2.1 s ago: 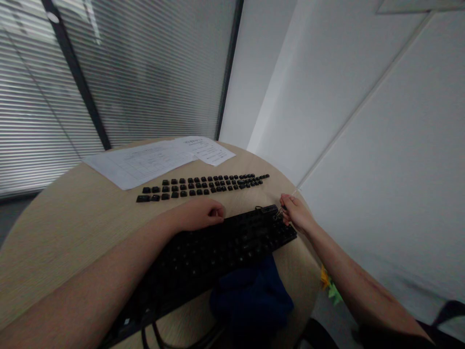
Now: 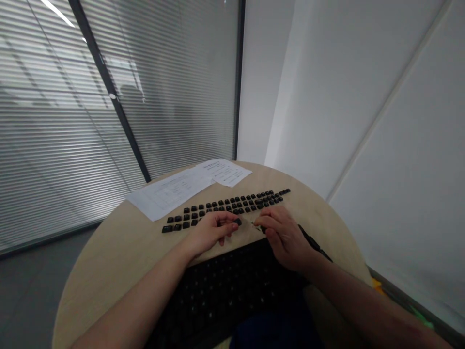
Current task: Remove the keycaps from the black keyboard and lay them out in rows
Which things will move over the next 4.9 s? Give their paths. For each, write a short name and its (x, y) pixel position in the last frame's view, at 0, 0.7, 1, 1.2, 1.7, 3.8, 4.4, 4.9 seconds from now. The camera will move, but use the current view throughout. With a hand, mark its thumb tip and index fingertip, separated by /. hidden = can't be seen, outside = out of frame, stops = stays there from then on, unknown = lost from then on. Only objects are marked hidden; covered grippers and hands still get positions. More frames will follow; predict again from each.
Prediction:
wire keycap puller: (264, 229) hidden hidden hidden hidden (329, 221) (316, 221) (315, 228)
small black keycap: (238, 222) (246, 232) (290, 192) (288, 197) stops
left hand: (238, 227)/(239, 223) (246, 239)/(250, 231) (244, 248)/(247, 244) (243, 251)/(247, 246) (244, 251)/(248, 248) unknown
right hand: (264, 229)/(254, 228) (251, 235)/(246, 228) (290, 196)/(288, 194) (289, 198)/(287, 196) (287, 198)/(284, 194) (319, 215)/(316, 225) (307, 218)/(308, 229) (308, 225)/(309, 234)

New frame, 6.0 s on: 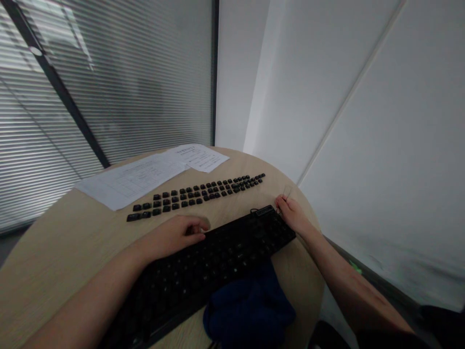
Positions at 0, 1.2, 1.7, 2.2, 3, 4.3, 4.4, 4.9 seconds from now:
wire keycap puller: (283, 201) (287, 203) (284, 209) (294, 205) (217, 232) hidden hidden hidden
small black keycap: hidden hidden hidden (278, 216) (202, 224) (206, 234) (205, 233) (254, 184)
left hand: (206, 237)/(208, 236) (206, 237)/(208, 235) (206, 237)/(208, 235) (206, 238)/(209, 236) (205, 228)/(209, 221) (206, 241)/(200, 231) (206, 242)/(200, 231) (204, 231)/(207, 224)
right hand: (277, 200)/(278, 210) (282, 201)/(281, 209) (278, 207)/(278, 215) (290, 199)/(286, 208) (222, 235)/(218, 243) (214, 241)/(207, 240) (213, 240)/(208, 239) (251, 190)/(250, 187)

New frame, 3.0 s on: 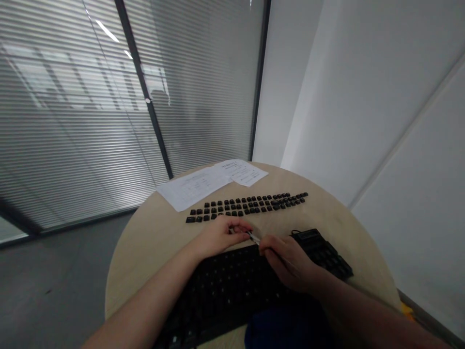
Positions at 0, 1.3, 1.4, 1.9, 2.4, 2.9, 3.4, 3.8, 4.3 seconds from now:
small black keycap: (248, 233) (250, 243) (249, 243) (300, 201) (308, 199) (305, 198) stops
left hand: (250, 237)/(253, 232) (251, 250)/(245, 240) (251, 251)/(245, 239) (249, 240)/(250, 234) (244, 243)/(246, 243) stops
right hand: (267, 248)/(262, 256) (256, 252)/(251, 250) (255, 251)/(251, 249) (295, 206)/(293, 203) (309, 202)/(307, 200) (311, 200)/(306, 194) stops

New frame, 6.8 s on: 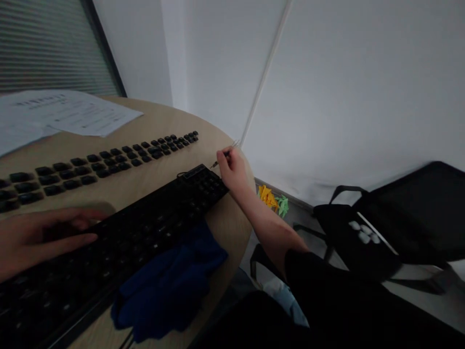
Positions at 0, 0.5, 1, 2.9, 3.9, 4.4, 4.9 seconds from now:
wire keycap puller: (226, 155) (230, 164) (228, 164) (229, 176) (222, 170) (231, 169) (234, 165)
right hand: (222, 153)/(223, 162) (224, 158)/(226, 167) (220, 163)/(224, 171) (215, 168)/(220, 174) (215, 170)/(218, 176) (223, 168)/(226, 172) (227, 163)/(230, 170)

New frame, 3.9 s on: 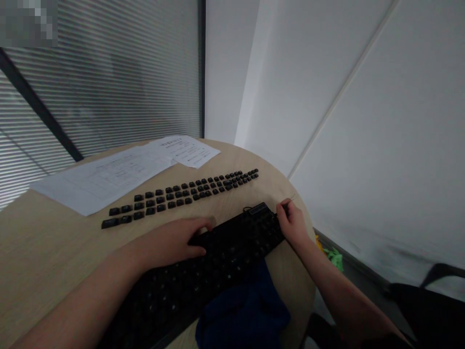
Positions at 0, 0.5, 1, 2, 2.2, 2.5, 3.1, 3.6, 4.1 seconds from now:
wire keycap puller: (284, 207) (293, 207) (300, 205) (251, 215) (265, 203) (249, 214) hidden hidden hidden
long black keycap: hidden (276, 214) (278, 208) (223, 218) (220, 213) (221, 216) (265, 175) (260, 173) (260, 173)
left hand: (202, 251)/(212, 237) (203, 250)/(208, 237) (209, 247)/(214, 235) (217, 222)/(214, 214) (214, 221)/(213, 214) (213, 220)/(217, 214) (211, 230)/(216, 228) (209, 233)/(210, 234) (208, 232)/(212, 231)
right hand: (277, 206)/(279, 212) (285, 205)/(287, 209) (293, 203)/(294, 209) (249, 208)/(243, 220) (268, 194)/(257, 206) (235, 215)/(230, 210) (268, 179)/(269, 181) (263, 177)/(266, 174) (262, 177)/(266, 179)

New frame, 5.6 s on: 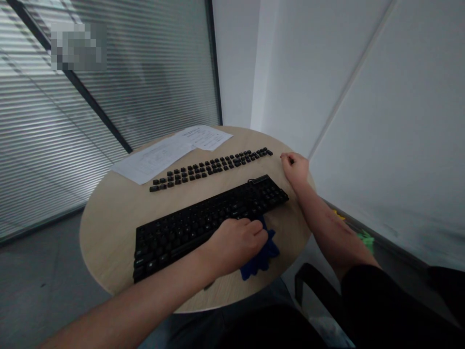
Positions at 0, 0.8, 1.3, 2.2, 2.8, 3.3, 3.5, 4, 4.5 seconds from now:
wire keycap puller: (290, 160) (288, 160) (264, 164) (152, 236) (148, 245) (151, 247) (155, 239) (163, 211) (169, 176)
wide black keycap: hidden hidden hidden hidden (137, 260) (137, 262) (140, 259) (125, 226) (153, 204)
blue cloth: (259, 253) (246, 239) (250, 254) stops
left hand: (259, 239)/(255, 242) (292, 262)/(292, 234) (102, 227)/(107, 230) (128, 254)/(140, 248) (130, 264)/(143, 260) (136, 265)/(144, 260) (137, 263)/(144, 257) (118, 230)/(125, 223) (147, 208)/(150, 205)
right hand: (284, 156)/(281, 161) (284, 155)/(277, 157) (264, 145)/(250, 160) (137, 244)/(147, 244) (138, 256)/(145, 257) (138, 260)/(145, 260) (140, 247)/(149, 247) (149, 213)/(160, 219) (161, 163)/(171, 177)

